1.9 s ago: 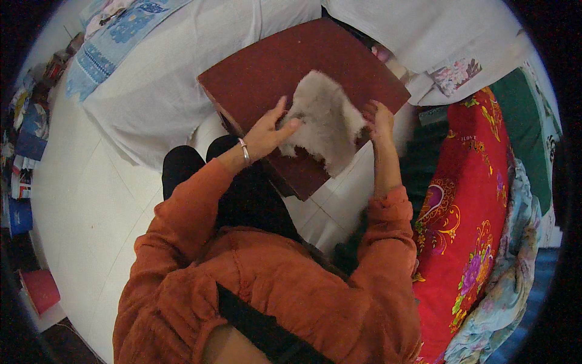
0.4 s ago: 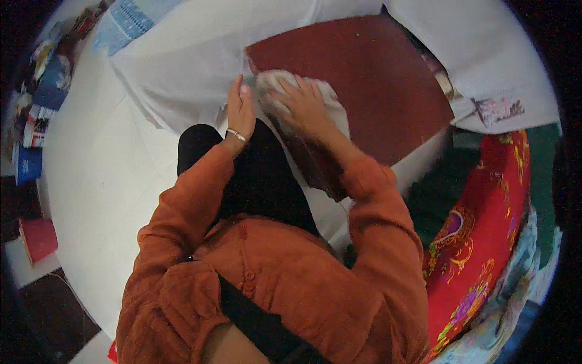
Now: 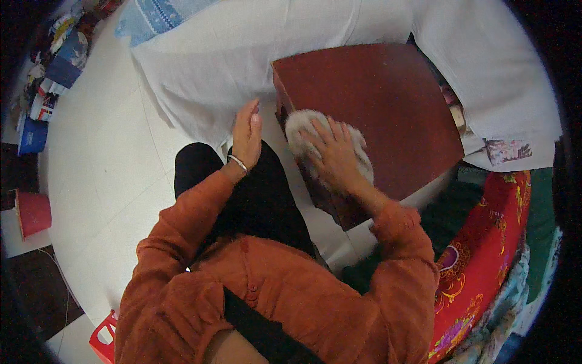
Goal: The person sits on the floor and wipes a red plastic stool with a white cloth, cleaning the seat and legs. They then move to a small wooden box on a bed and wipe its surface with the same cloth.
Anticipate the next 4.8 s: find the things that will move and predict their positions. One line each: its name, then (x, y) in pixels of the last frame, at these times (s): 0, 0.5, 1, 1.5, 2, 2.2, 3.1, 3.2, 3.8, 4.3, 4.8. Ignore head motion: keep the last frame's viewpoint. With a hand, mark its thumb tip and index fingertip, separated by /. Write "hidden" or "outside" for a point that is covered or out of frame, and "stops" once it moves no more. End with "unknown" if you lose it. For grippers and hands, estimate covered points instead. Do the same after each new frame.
off-white cleaning cloth: (327, 146) (343, 78) (371, 158) (442, 146) (435, 157) (457, 155) (442, 153) (453, 151) (372, 198) (338, 157) (304, 89)
left hand: (257, 116)/(256, 102) (283, 113)/(271, 99) (319, 123)/(296, 102) (328, 127)/(307, 104) (321, 124)/(300, 103) unknown
right hand: (313, 153)/(304, 133) (332, 83)/(333, 69) (365, 157)/(371, 139) (438, 140)/(450, 138) (435, 156)/(447, 154) (460, 155)/(468, 157) (447, 151)/(451, 154) (457, 148)/(460, 153) (367, 205)/(389, 195) (314, 168)/(311, 156) (287, 102)/(278, 89)

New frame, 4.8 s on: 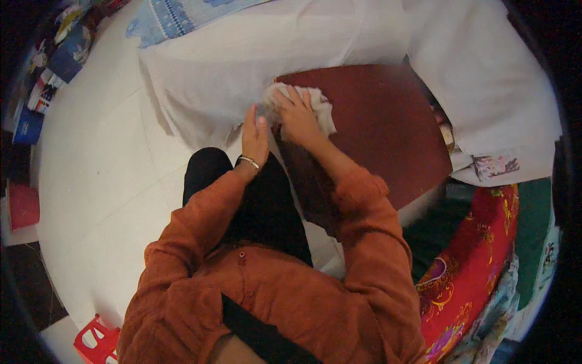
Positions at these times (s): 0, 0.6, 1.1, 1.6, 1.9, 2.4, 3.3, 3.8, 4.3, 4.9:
off-white cleaning cloth: (301, 107) (380, 161) (429, 156) (417, 101) (355, 90) (360, 95) (414, 162) (402, 169) (405, 143) (423, 145)
left hand: (262, 118)/(253, 106) (307, 132)/(286, 123) (309, 132)/(283, 120) (307, 138)/(285, 126) (306, 136)/(286, 124) (307, 135)/(286, 123) (298, 134)/(290, 123) (302, 134)/(290, 122) (297, 136)/(283, 125) (307, 137)/(283, 125)
right hand: (284, 120)/(276, 107) (373, 165)/(385, 148) (428, 151)/(440, 150) (410, 93)/(420, 90) (344, 89)/(345, 74) (344, 92)/(346, 79) (403, 163)/(416, 152) (400, 173)/(410, 160) (398, 142)/(403, 131) (415, 135)/(429, 132)

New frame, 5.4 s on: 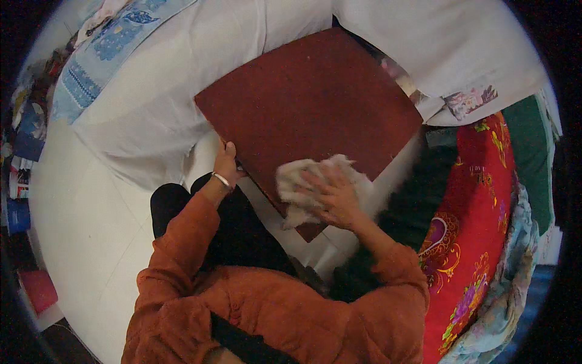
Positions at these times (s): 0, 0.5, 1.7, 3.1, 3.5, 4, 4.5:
off-white cleaning cloth: (318, 187) (360, 75) (395, 132) (283, 158) (264, 154) (42, 178) hidden
left hand: (230, 139)/(228, 135) (230, 148)/(222, 138) (246, 153)/(232, 136) (217, 259)/(217, 251) (191, 278)/(190, 268) outside unknown
right hand: (315, 207)/(300, 189) (343, 69)/(358, 61) (394, 134)/(409, 133) (292, 192)/(274, 188) (260, 196)/(254, 184) (32, 108)/(42, 127) unknown

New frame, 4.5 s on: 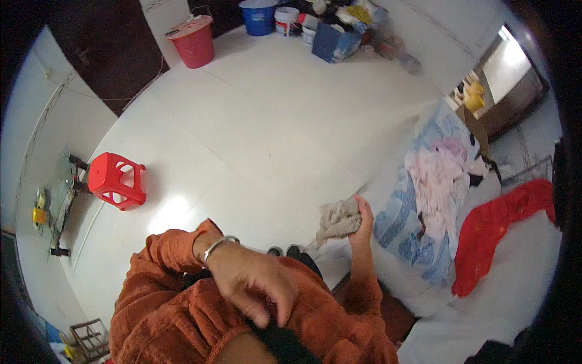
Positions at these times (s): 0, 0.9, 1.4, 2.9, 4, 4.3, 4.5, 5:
off-white cleaning cloth: (339, 220) (333, 118) (339, 84) (316, 50) (311, 46) (296, 47) (285, 40) (302, 34)
left hand: (264, 326)/(280, 325) (424, 127)/(435, 120) (387, 71)/(397, 75) (355, 22)/(359, 21) (300, 28)/(305, 30) (298, 42)/(301, 43) (288, 36)/(291, 38) (298, 34)/(299, 37)
right hand: (364, 202)/(356, 195) (342, 96)/(333, 98) (348, 71)/(340, 71) (324, 42)/(315, 45) (321, 41)/(313, 40) (305, 42)/(297, 42) (292, 35)/(286, 37) (313, 32)/(307, 34)

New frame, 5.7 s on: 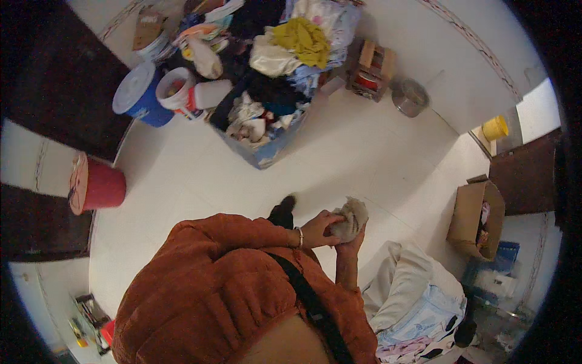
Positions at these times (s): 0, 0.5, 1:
off-white cleaning cloth: (349, 219) (425, 205) (466, 186)
left hand: (338, 243)/(343, 218) (417, 210)/(419, 202) (464, 188)/(464, 181)
right hand: (365, 216)/(356, 203) (435, 213)/(430, 200) (469, 195)/(466, 186)

